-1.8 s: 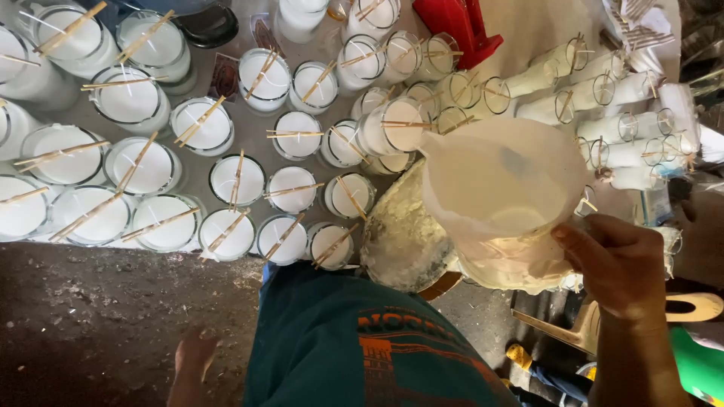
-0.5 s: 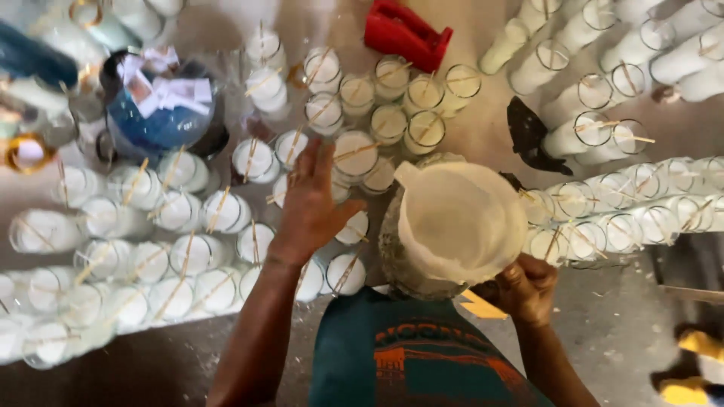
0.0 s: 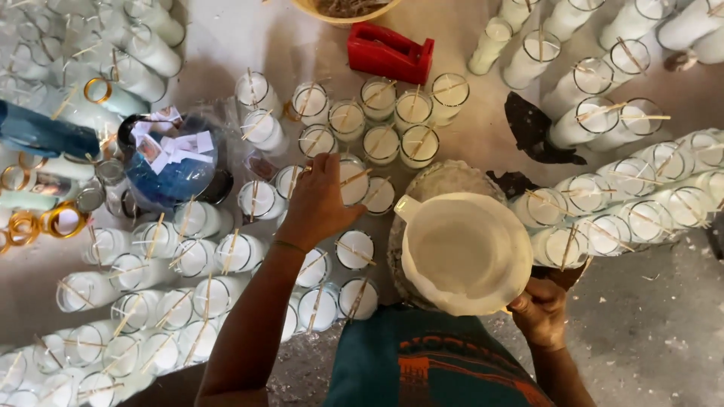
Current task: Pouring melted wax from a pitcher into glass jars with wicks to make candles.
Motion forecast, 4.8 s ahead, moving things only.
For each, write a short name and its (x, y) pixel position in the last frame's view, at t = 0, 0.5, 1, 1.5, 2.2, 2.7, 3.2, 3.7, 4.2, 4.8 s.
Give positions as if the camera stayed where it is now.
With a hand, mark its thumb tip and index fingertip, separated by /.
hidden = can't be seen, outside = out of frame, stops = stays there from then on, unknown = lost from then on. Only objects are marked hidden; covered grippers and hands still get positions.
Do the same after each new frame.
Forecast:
plastic wax pitcher: (466, 253) (467, 257) (470, 262) (470, 251) (475, 246) (487, 241) (465, 251) (473, 254) (461, 239) (458, 229)
glass candle jar with wick: (348, 181) (338, 121) (342, 50) (354, 65) (361, 64) (361, 64) (361, 64) hidden hidden hidden
glass candle jar with wick: (532, 58) (532, 58) (532, 58) (532, 58) (532, 58) (538, 56) (532, 73) (443, 127) (341, 189) (360, 189)
left hand: (363, 210)/(339, 162) (351, 145)/(326, 101) (352, 66)/(329, 31) (363, 83)/(345, 53) (508, 65)/(508, 11) (546, 70)/(546, 16) (534, 88)/(544, 41) unknown
right hand: (510, 299)/(527, 311) (511, 302)/(531, 312) (520, 301)/(533, 311) (527, 287)/(518, 300) (534, 287)/(516, 296) (537, 294)/(532, 300) (517, 298)/(525, 305) (517, 302)/(537, 314) (478, 287)/(511, 299) (499, 266)/(513, 286)

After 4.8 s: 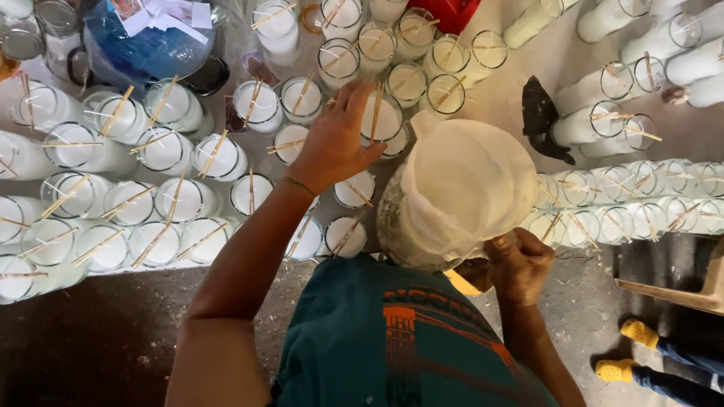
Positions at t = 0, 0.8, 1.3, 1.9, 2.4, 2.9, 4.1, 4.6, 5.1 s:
plastic wax pitcher: (466, 190) (485, 165) (484, 158) (481, 158) (483, 157) (484, 159) (468, 184) (464, 209) (487, 208)
glass candle jar with wick: (381, 122) (372, 122) (372, 122) (372, 122) (372, 122) (372, 122) (375, 115) (473, 48) (525, 85)
left hand: (383, 147)/(374, 85) (336, 170)/(304, 126) (301, 196)/(269, 164) (297, 199)/(262, 164) (300, 197)/(266, 164) (317, 183)/(287, 148) (389, 144)/(374, 69) (474, 86)/outside (523, 102)/(554, 49)
right hand: (497, 233)/(503, 255) (541, 192)/(562, 219) (546, 177)/(576, 202) (541, 176)/(585, 200) (543, 176)/(584, 199) (545, 175)/(579, 198) (520, 225)/(506, 248) (500, 257)/(505, 275) (518, 262)/(525, 275)

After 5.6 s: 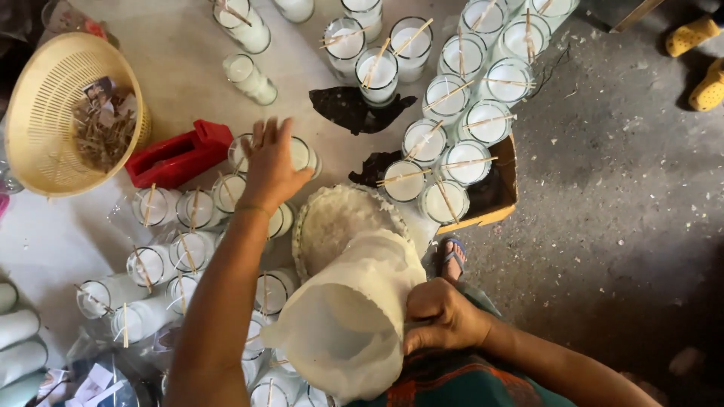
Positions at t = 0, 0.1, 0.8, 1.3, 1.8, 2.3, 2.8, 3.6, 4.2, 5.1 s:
plastic wax pitcher: (345, 320) (345, 320) (362, 311) (347, 323) (344, 326) (319, 306) (296, 309) (256, 339) (247, 352) (247, 357)
glass candle jar with wick: (378, 77) (378, 77) (377, 94) (326, 112) (163, 385) (197, 367) (211, 343) stops
left hand: (310, 169)/(296, 126) (332, 149)/(326, 106) (377, 122)/(365, 118) (337, 137)/(321, 131) (207, 378)/(87, 394) (234, 359)/(140, 376) (242, 341)/(165, 346) (238, 337)/(154, 350) stops
right hand: (406, 351)/(437, 320) (407, 352)/(439, 322) (414, 348)/(444, 322) (406, 345)/(418, 332) (398, 341)/(429, 332) (375, 318)/(410, 321) (340, 303)/(369, 308) (281, 328)/(314, 337) (270, 338)/(292, 354) (268, 343)/(292, 358)

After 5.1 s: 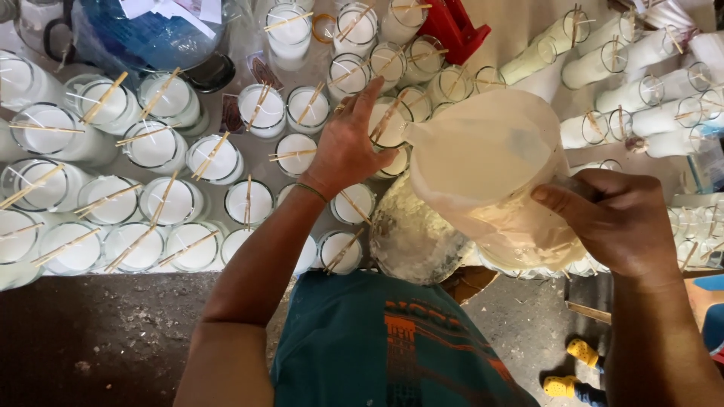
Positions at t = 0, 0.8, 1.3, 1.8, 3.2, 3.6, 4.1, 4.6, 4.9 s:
plastic wax pitcher: (490, 177) (471, 199) (459, 225) (475, 239) (501, 236) (511, 241) (462, 237) (455, 239) (472, 226)
glass candle jar with wick: (388, 123) (382, 119) (381, 100) (534, 49) (486, 78) stops
glass candle jar with wick: (585, 130) (585, 130) (585, 130) (585, 130) (585, 130) (580, 133) (595, 101) (497, 97) (364, 153)
left hand: (394, 152)/(378, 79) (393, 148)/(379, 71) (401, 129)/(398, 46) (541, 81)/outside (560, 111)/(603, 71) (563, 135)/(611, 117) (579, 111)/(625, 75) (470, 133)/(483, 51) (376, 179)/(346, 111)
right hand: (540, 192)/(605, 220) (512, 229)/(528, 256) (494, 273)/(492, 288) (499, 291)/(505, 305) (516, 291)/(516, 302) (521, 295)/(521, 305) (481, 292)/(490, 302) (488, 288)/(484, 300) (510, 276)/(507, 302)

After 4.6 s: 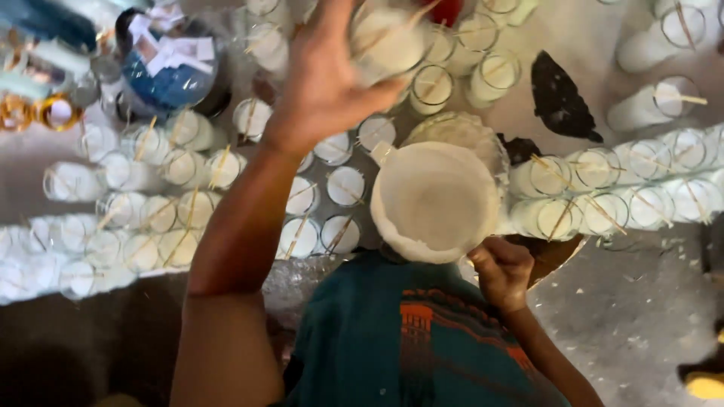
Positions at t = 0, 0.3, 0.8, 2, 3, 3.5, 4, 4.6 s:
plastic wax pitcher: (436, 201) (437, 183) (434, 174) (422, 161) (413, 160) (422, 165) (442, 177) (437, 197)
glass candle jar with wick: (388, 43) (307, 132) (330, 145) (328, 147) (329, 148) (327, 147) (326, 127) (481, 5)
left hand: (380, 87)/(343, 3) (326, 154)/(272, 97) (345, 167)/(298, 119) (346, 169)/(293, 116) (346, 169)/(294, 117) (343, 168)/(294, 117) (342, 150)/(305, 92) (483, 39)/outside
right hand: (473, 248)/(480, 262) (477, 229)/(490, 259) (488, 205)/(509, 218) (478, 175)/(531, 184) (468, 177)/(527, 180) (476, 188)/(527, 199) (504, 212)/(507, 233) (472, 246)/(491, 260)

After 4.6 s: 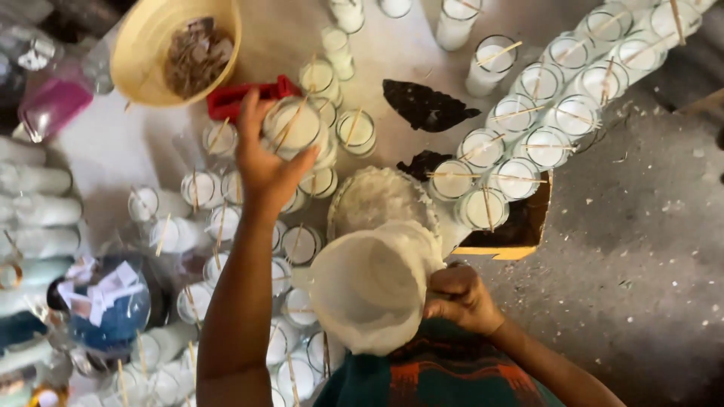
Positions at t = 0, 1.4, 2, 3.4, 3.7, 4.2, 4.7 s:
plastic wax pitcher: (370, 287) (410, 268) (407, 279) (358, 273) (361, 284) (359, 284) (354, 287)
glass candle jar with wick: (294, 127) (365, 82) stops
glass candle jar with wick: (492, 64) (492, 64) (471, 57) (265, 309) (270, 311) (281, 305) (285, 304)
left hand: (313, 147)/(253, 95) (472, 90)/(486, 34) (467, 80)/(477, 4) (288, 323)/(216, 307) (297, 322)/(220, 306) (310, 315)/(235, 298) (312, 313)/(242, 295)
right hand: (423, 313)/(452, 305) (440, 314)/(467, 300) (438, 315)/(468, 304) (420, 273)/(427, 276) (425, 294)/(454, 291) (413, 294)/(440, 293) (407, 295)/(446, 294)

